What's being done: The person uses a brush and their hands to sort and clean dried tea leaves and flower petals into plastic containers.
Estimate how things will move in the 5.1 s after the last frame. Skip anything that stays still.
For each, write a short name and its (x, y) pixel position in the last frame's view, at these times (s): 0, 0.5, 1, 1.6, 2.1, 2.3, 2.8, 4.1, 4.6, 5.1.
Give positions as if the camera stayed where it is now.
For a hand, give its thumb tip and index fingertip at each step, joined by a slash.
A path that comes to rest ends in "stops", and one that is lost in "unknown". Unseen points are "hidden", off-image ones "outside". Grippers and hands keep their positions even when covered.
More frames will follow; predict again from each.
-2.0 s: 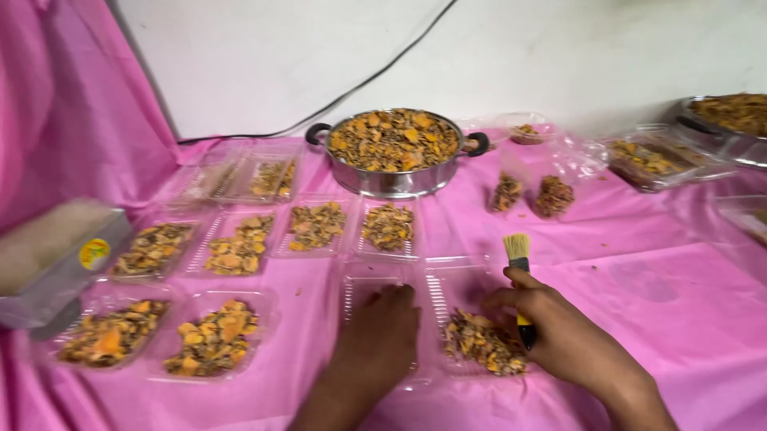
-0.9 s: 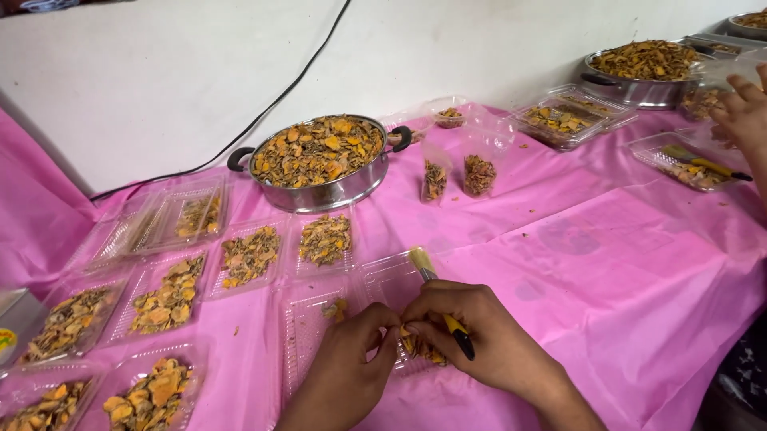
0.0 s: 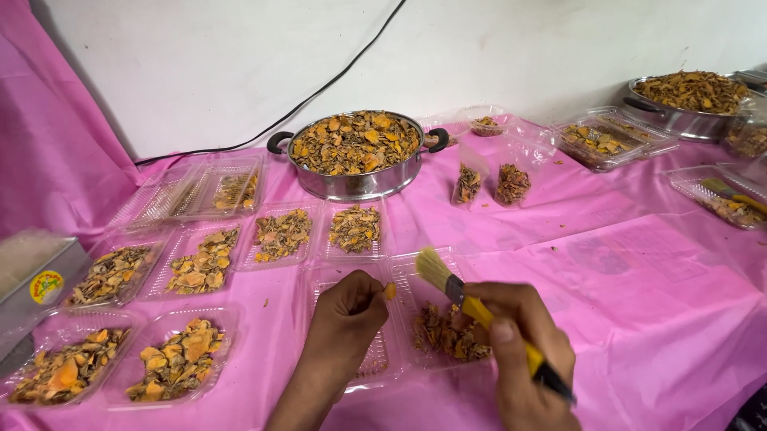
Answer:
yellow and black paintbrush: (487, 317) (465, 335) (469, 301) (453, 305) (454, 343) (479, 332) (519, 295) (495, 304) (466, 312) (454, 342)
small orange dried slice: (389, 291) (385, 287) (397, 294) (403, 303) (385, 292) (393, 291) hidden hidden hidden hidden
small orange dried slice: hidden hidden hidden hidden hidden hidden hidden (427, 319) (421, 324) (391, 296)
left hand: (389, 296)/(369, 314) (381, 297)/(373, 309) (392, 306)/(386, 316) (402, 309)/(394, 325) (383, 300)/(377, 314) (387, 301)/(387, 308) (348, 300)/(351, 307) (420, 328)/(409, 336) (414, 323)/(409, 335) (391, 301)/(379, 321)
right hand: (501, 318)/(471, 292) (462, 321)/(441, 335) (442, 303)/(417, 286) (418, 319)/(410, 317) (451, 340)/(429, 339) (507, 339)/(460, 311) (525, 330)/(465, 320) (452, 327)/(449, 312) (427, 330)/(422, 320) (462, 378)/(457, 340)

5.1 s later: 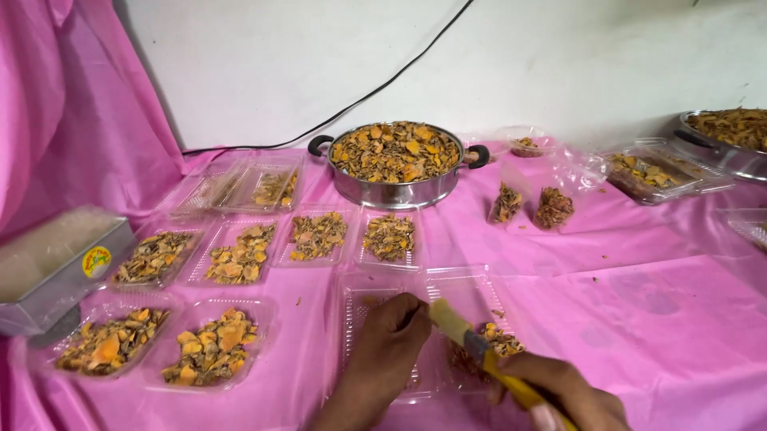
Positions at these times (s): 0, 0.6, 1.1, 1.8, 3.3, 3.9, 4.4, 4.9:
yellow and black paintbrush: (499, 368) (490, 363) (518, 327) (481, 326) (491, 368) (524, 319) (538, 314) (541, 320)
small orange dried slice: (428, 311) (427, 310) (423, 312) (456, 328) (425, 305) hidden hidden hidden
left hand: (427, 316)/(414, 335) (416, 311)/(418, 327) (414, 311)/(400, 332) (447, 334)/(446, 344) (419, 309)/(416, 325) (396, 300)/(392, 323) (420, 314)/(411, 337) (477, 342)/(477, 348)
right hand: (506, 408)/(501, 366) (489, 386)/(477, 376) (532, 344)/(506, 325) (462, 341)/(460, 324) (490, 387)/(479, 364) (494, 361)/(478, 355) (500, 346)/(493, 345) (504, 338)/(495, 340)

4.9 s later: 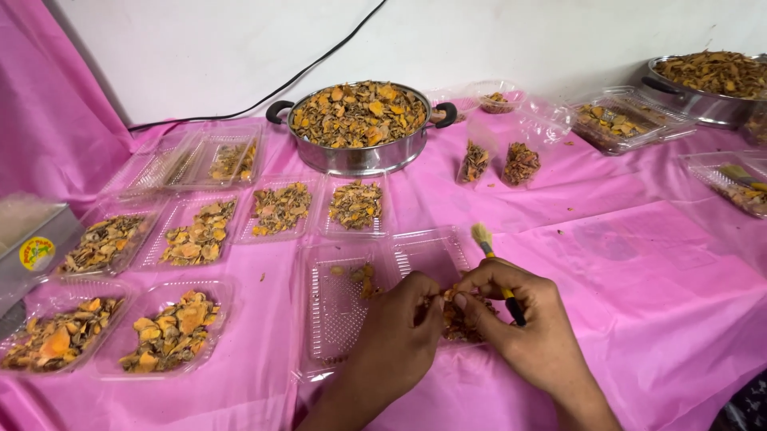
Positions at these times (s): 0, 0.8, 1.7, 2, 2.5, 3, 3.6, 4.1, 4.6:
yellow and black paintbrush: (499, 275) (482, 280) (467, 346) (462, 344) (445, 294) (460, 291) (461, 338) (481, 328) (459, 340)
small brownish dried slice: (448, 295) (437, 299) hidden hidden (418, 301) (429, 306) (389, 276) stops
left hand: (439, 302)/(441, 308) (437, 310)/(431, 319) (393, 300)/(391, 304) (389, 297)/(394, 298) (412, 310)/(415, 319) (425, 320)/(423, 322) (385, 294)/(379, 298) (388, 277)/(383, 291) (383, 287)/(382, 294)
right hand: (464, 296)/(455, 299) (441, 306)/(444, 317) (490, 357)/(451, 337) (470, 348)/(445, 348) (429, 319)/(419, 308) (437, 311)/(436, 303) (468, 348)/(449, 323) (501, 348)/(484, 320) (465, 351)/(445, 330)

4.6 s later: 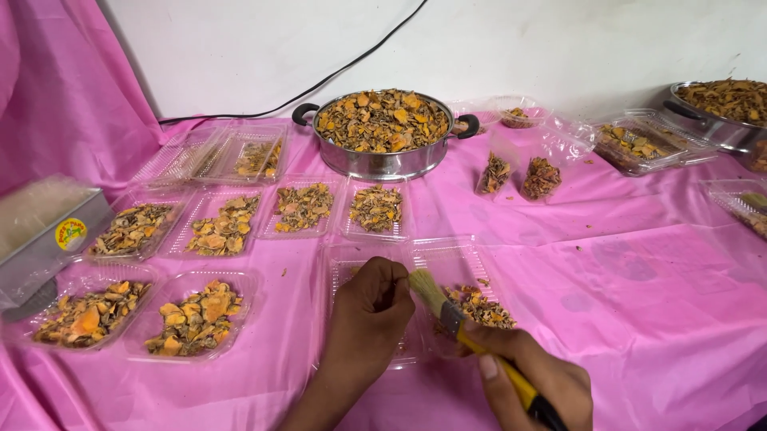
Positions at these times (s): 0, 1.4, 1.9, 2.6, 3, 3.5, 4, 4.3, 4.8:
yellow and black paintbrush: (482, 347) (494, 245) (726, 381) (548, 265) (555, 259) (488, 285) (479, 290) (516, 271) (508, 276)
left hand: (402, 292)/(401, 299) (360, 308)/(377, 306) (398, 320)/(414, 319) (448, 326)/(475, 318) (460, 307)/(460, 315) (441, 291)/(447, 308) (439, 291)/(445, 309) (452, 298)/(451, 308) (449, 301)/(448, 312)
right hand: (487, 358)/(467, 337) (467, 289)/(464, 291) (691, 418)/(676, 424) (513, 298)/(498, 293) (527, 287)/(505, 282) (464, 330)/(474, 345) (454, 330)/(462, 339) (481, 300)/(473, 299) (472, 297)/(462, 299)

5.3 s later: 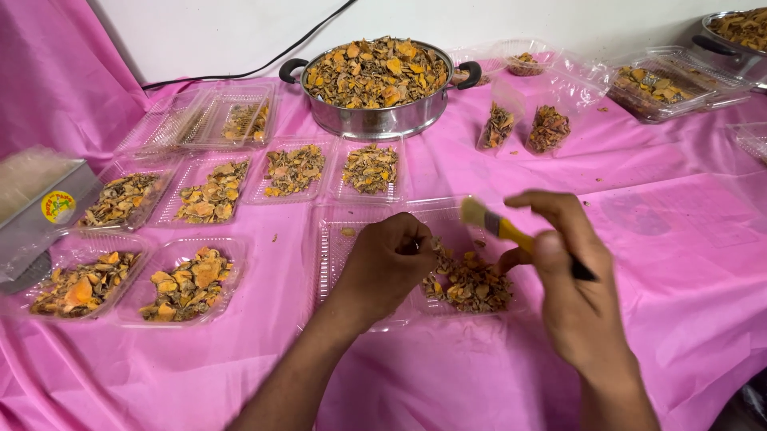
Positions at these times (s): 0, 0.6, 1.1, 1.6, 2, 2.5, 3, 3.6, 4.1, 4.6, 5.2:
yellow and black paintbrush: (523, 238) (496, 278) (520, 271) (476, 234) (490, 244) (542, 280) (486, 288) (536, 241) (516, 244) (510, 251) (497, 247)
small yellow dried slice: hidden hidden hidden hidden hidden hidden hidden hidden hidden (459, 274) (445, 261)
left hand: (421, 256)/(427, 258) (413, 240)/(414, 248) (418, 237)/(419, 245) (434, 268)/(429, 269) (438, 249)/(442, 261) (420, 245)/(419, 250) (401, 245)/(399, 239) (379, 240)/(386, 252) (428, 256)/(422, 270) (452, 274)/(423, 294) (429, 274)/(435, 288)
right hand: (543, 230)/(513, 204) (514, 272)/(482, 280) (556, 269)/(509, 255) (456, 252)/(443, 234) (465, 261)/(458, 260) (562, 310)/(557, 257) (483, 289)/(466, 280) (503, 295)/(478, 290) (483, 289)/(471, 292) (473, 279)/(462, 275) (450, 267)/(447, 254)

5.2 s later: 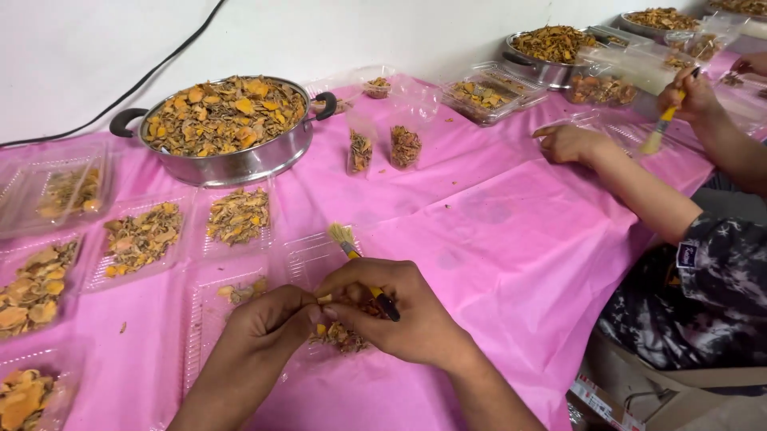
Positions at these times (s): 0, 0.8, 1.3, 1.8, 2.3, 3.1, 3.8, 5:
yellow and black paintbrush: (366, 274) (385, 279) (365, 316) (385, 307) (357, 295) (334, 298) (369, 323) (356, 284)
small yellow dried slice: (325, 298) (300, 287) (297, 284) (294, 282) (315, 302) (315, 320) (288, 279) hidden
left hand: (316, 314)/(325, 326) (297, 303)/(284, 317) (302, 283)/(277, 310) (290, 303)/(276, 311) (314, 306)/(315, 314) (312, 310)/(314, 310) (297, 291)/(282, 301) (276, 283)/(272, 310)
right hand: (326, 306)/(318, 294) (370, 285)/(347, 251) (379, 327)/(352, 305) (383, 289)/(361, 303) (333, 302)/(321, 296) (331, 316)/(304, 308) (365, 322)/(341, 303) (337, 334)/(322, 339)

